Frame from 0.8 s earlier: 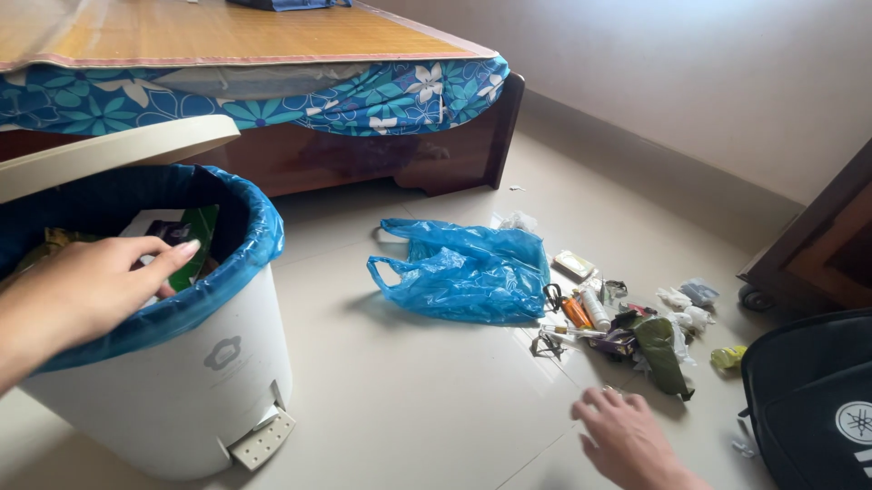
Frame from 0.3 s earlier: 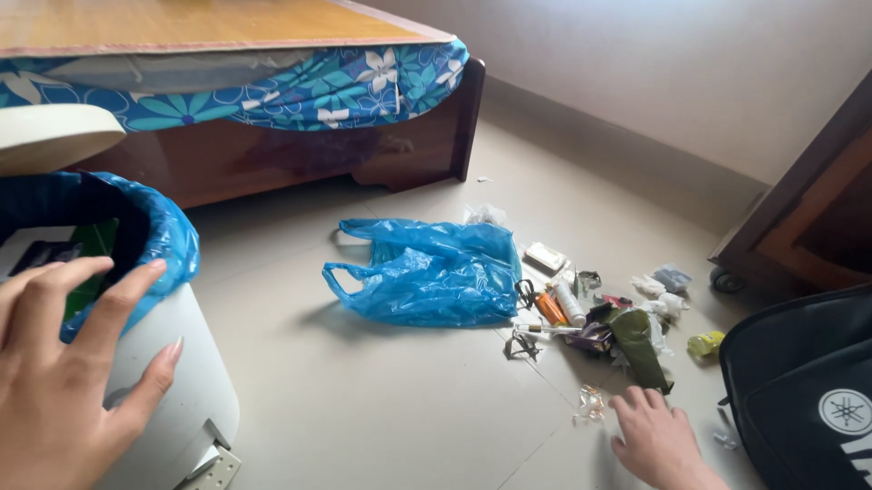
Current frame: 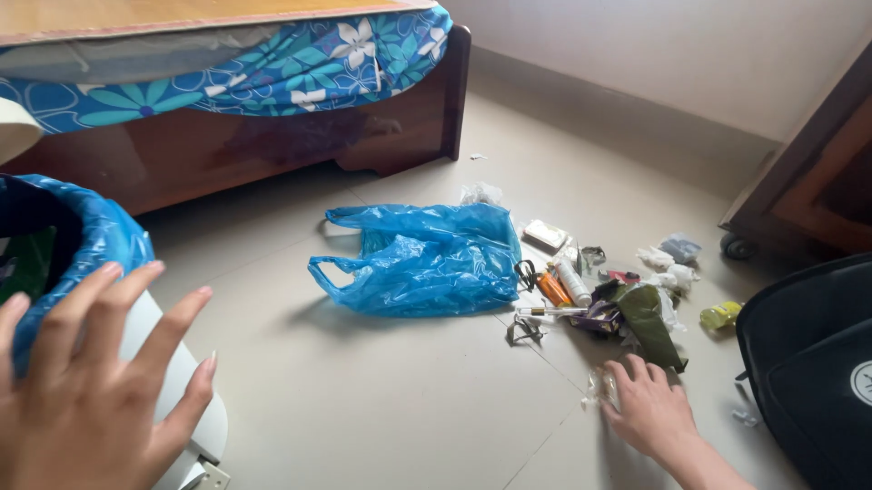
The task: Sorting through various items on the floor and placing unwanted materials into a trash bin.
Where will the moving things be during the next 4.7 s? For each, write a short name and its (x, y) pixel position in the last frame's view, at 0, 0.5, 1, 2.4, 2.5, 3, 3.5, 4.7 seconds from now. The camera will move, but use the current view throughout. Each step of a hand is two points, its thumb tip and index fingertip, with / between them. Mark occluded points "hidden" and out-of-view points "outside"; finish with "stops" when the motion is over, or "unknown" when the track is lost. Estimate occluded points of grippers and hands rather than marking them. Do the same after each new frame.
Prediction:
crumpled clear plastic wrapper: (598, 389) (584, 376) (506, 384) (63, 225) (54, 235) outside outside hidden
left hand: (203, 355)/(192, 289) (368, 353)/(372, 300) (427, 407)/(433, 361) (67, 234)/(74, 235) (64, 244)/(69, 245) (64, 261)/(65, 264) (323, 336)/(329, 293) (565, 430)/(564, 400)
right hand: (608, 406)/(612, 364) (595, 382)/(603, 377) (519, 402)/(519, 391) (470, 403)/(479, 383) (469, 403)/(478, 385) (467, 401)/(472, 389) (493, 389)/(497, 368) (638, 368)/(652, 343)

